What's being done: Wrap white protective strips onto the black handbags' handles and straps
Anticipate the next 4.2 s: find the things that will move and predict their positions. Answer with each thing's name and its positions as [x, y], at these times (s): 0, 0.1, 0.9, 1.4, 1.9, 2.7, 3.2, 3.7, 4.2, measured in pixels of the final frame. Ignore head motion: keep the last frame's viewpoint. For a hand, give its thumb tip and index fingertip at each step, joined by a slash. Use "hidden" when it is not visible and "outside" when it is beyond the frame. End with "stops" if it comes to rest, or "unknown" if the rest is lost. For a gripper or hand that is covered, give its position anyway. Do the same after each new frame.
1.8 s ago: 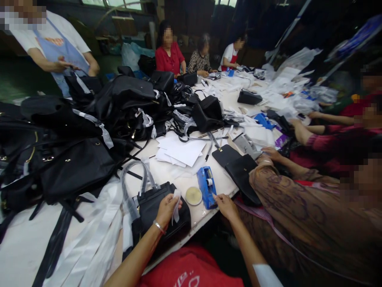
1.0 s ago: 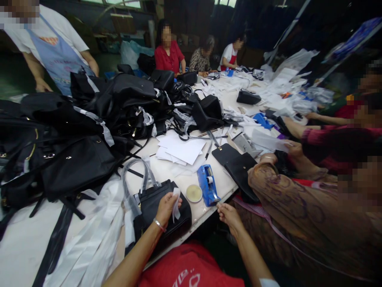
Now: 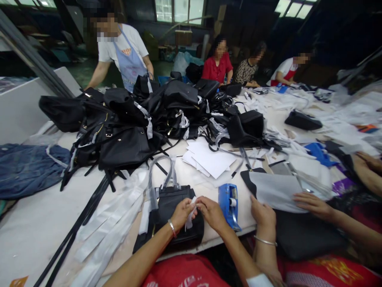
left hand: [196, 203]/[195, 206] [196, 203]/[195, 206] [194, 193]/[198, 191] [199, 200]/[199, 197] [194, 207]/[199, 211] [195, 211]/[196, 215] stops
right hand: [200, 204]/[197, 206] [200, 204]/[196, 204] [197, 195]/[196, 198] [200, 195]/[201, 200] unknown

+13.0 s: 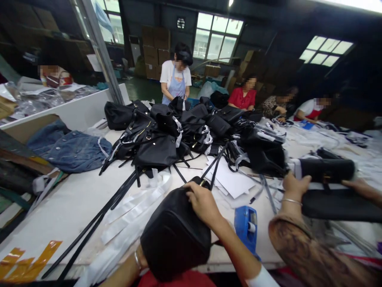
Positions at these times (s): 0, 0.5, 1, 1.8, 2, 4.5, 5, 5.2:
black handbag with gold zipper: [176, 233] [184, 210] [184, 216] [185, 232] [186, 234] [185, 224] stops
right hand: [189, 194]/[183, 190] [151, 227]/[150, 226] [200, 232]/[190, 236] [202, 225]/[205, 225] [202, 225]/[205, 222] [172, 197]/[164, 195] [154, 217]/[152, 214] [170, 214]/[163, 206]

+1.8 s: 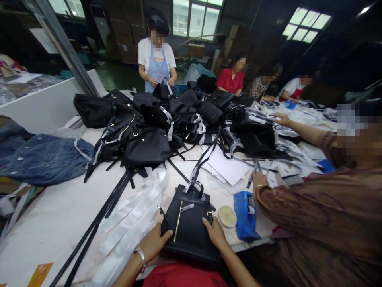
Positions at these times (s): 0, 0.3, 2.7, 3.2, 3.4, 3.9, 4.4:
black handbag with gold zipper: [189, 226] [190, 228] [189, 222] [190, 221] [190, 219] stops
left hand: [171, 231]/[165, 231] [175, 235]/[173, 231] unknown
right hand: [205, 218]/[208, 217] [205, 217]/[207, 214] [171, 198]/[162, 197] [155, 222]/[152, 219] [172, 216]/[163, 209] [221, 193]/[223, 191] [219, 182]/[217, 182]

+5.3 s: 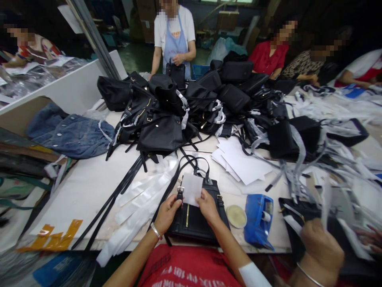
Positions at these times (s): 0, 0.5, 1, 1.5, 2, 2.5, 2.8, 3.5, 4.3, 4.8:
white protective paper wrap: [192, 190] [179, 205] [178, 207] [181, 204] [182, 203] [181, 202] stops
left hand: [181, 201]/[185, 198] [177, 201]/[174, 189] [178, 200]/[181, 195] [179, 195]/[183, 191] [182, 194]/[185, 190] [182, 193]/[184, 189] [182, 193]/[184, 190] [186, 197]/[186, 190] [185, 195]/[185, 190] [181, 193]/[183, 189]
right hand: [196, 199]/[194, 190] [184, 216]/[180, 202] [186, 208]/[185, 204] [189, 207]/[188, 201] [189, 206]/[188, 200] [189, 206]/[188, 199] [188, 206]/[188, 199] [190, 206]/[189, 197] [188, 206]/[187, 198] [186, 204]/[185, 197]

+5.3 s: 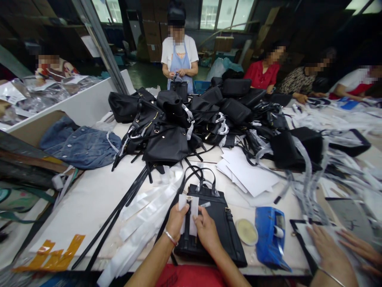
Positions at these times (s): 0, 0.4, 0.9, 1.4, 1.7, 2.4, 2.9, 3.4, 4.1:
white protective paper wrap: [189, 214] [189, 213] [188, 213] [185, 213] [185, 214] [188, 216] [193, 214] [192, 210] [199, 208]
left hand: [191, 205]/[191, 200] [189, 204]/[191, 201] [190, 204]/[190, 201] [190, 206]/[192, 202] [190, 207]/[192, 201] [194, 210]/[192, 199] [199, 214]/[200, 201] [197, 210]/[199, 207] [200, 207]/[199, 210]
right hand: [196, 217]/[194, 210] [197, 216]/[195, 208] [196, 217]/[193, 207] [191, 214]/[191, 210] [190, 214]/[189, 211] [197, 215]/[197, 207] [200, 203]/[199, 207] [200, 205]/[199, 205] [204, 205]/[205, 210]

